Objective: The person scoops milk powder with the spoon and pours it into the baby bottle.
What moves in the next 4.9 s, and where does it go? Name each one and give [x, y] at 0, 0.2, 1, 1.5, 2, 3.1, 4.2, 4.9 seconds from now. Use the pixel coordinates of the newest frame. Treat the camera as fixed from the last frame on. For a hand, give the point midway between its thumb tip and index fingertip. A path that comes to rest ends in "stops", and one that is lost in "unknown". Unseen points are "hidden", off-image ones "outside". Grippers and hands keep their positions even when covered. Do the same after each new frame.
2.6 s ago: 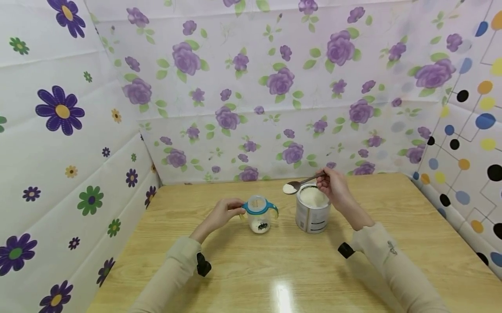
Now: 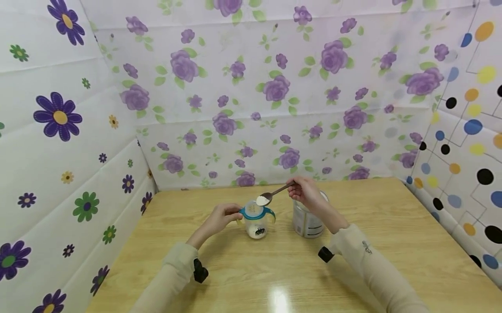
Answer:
brown wooden spoon: [273, 194] [272, 194] [265, 196] [262, 199] [261, 202] [265, 196] [276, 190] [282, 189]
right hand: [286, 179] [284, 180] [271, 184] [263, 192] [262, 199] [271, 189] [288, 178] [293, 177]

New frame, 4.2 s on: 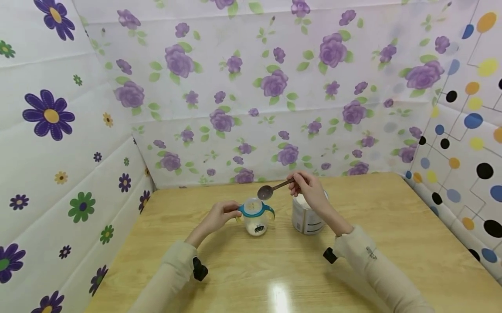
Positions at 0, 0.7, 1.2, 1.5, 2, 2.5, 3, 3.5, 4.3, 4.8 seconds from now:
brown wooden spoon: [275, 188] [281, 186] [288, 185] [292, 185] [293, 185] [301, 183] [304, 183] [311, 183] [317, 185] [317, 187]
right hand: [287, 175] [292, 174] [300, 173] [305, 172] [305, 172] [314, 170] [317, 170] [322, 169] [323, 169] [318, 172]

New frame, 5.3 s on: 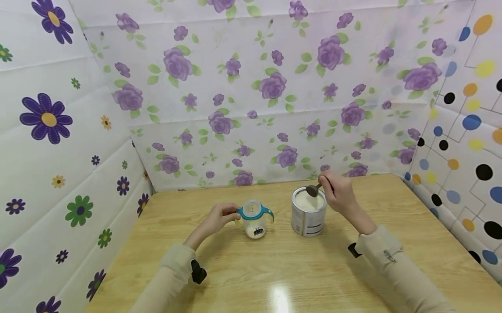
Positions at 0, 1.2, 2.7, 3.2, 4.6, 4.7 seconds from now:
brown wooden spoon: [317, 188] [310, 198] [309, 194] [310, 193] [317, 190] [317, 190]
right hand: [316, 179] [307, 190] [313, 179] [318, 177] [328, 178] [328, 178]

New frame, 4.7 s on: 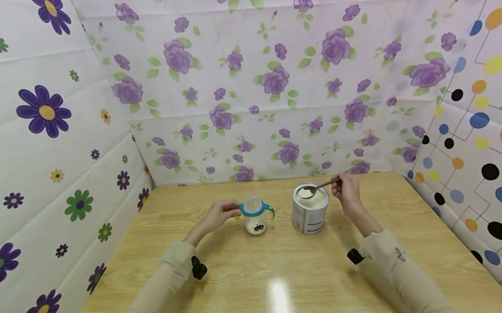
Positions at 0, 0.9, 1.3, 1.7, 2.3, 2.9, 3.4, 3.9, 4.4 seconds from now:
brown wooden spoon: [318, 188] [318, 186] [315, 185] [314, 185] [309, 183] [307, 183] [304, 182] [300, 182] [298, 182]
right hand: [330, 175] [331, 175] [328, 174] [326, 174] [323, 173] [319, 173] [317, 172] stops

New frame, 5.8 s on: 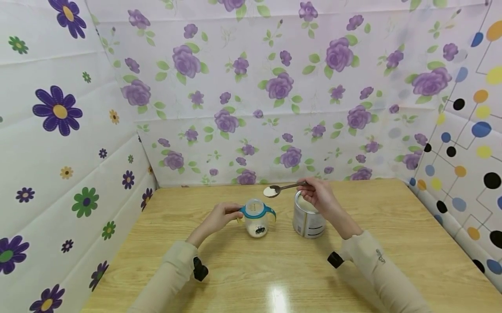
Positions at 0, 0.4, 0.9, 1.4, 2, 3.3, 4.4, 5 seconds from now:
brown wooden spoon: [283, 188] [280, 189] [276, 191] [272, 193] [267, 198] [267, 200] [281, 189] [289, 189]
right hand: [297, 179] [294, 179] [289, 181] [284, 183] [276, 188] [273, 198] [293, 181] [302, 180]

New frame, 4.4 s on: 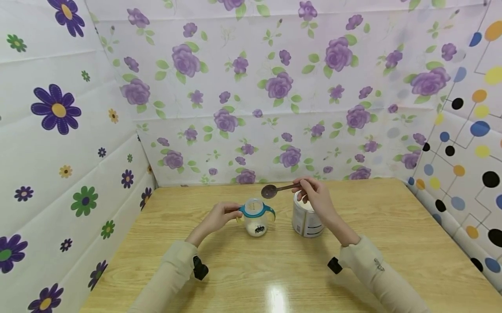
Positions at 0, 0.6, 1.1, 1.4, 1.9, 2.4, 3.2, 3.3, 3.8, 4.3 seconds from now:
brown wooden spoon: [281, 189] [288, 188] [292, 188] [294, 189] [301, 190] [309, 190] [318, 190] [316, 191] [320, 196] [315, 202]
right hand: [293, 181] [302, 179] [306, 178] [309, 179] [314, 179] [321, 176] [325, 176] [325, 176] [322, 181] [317, 185]

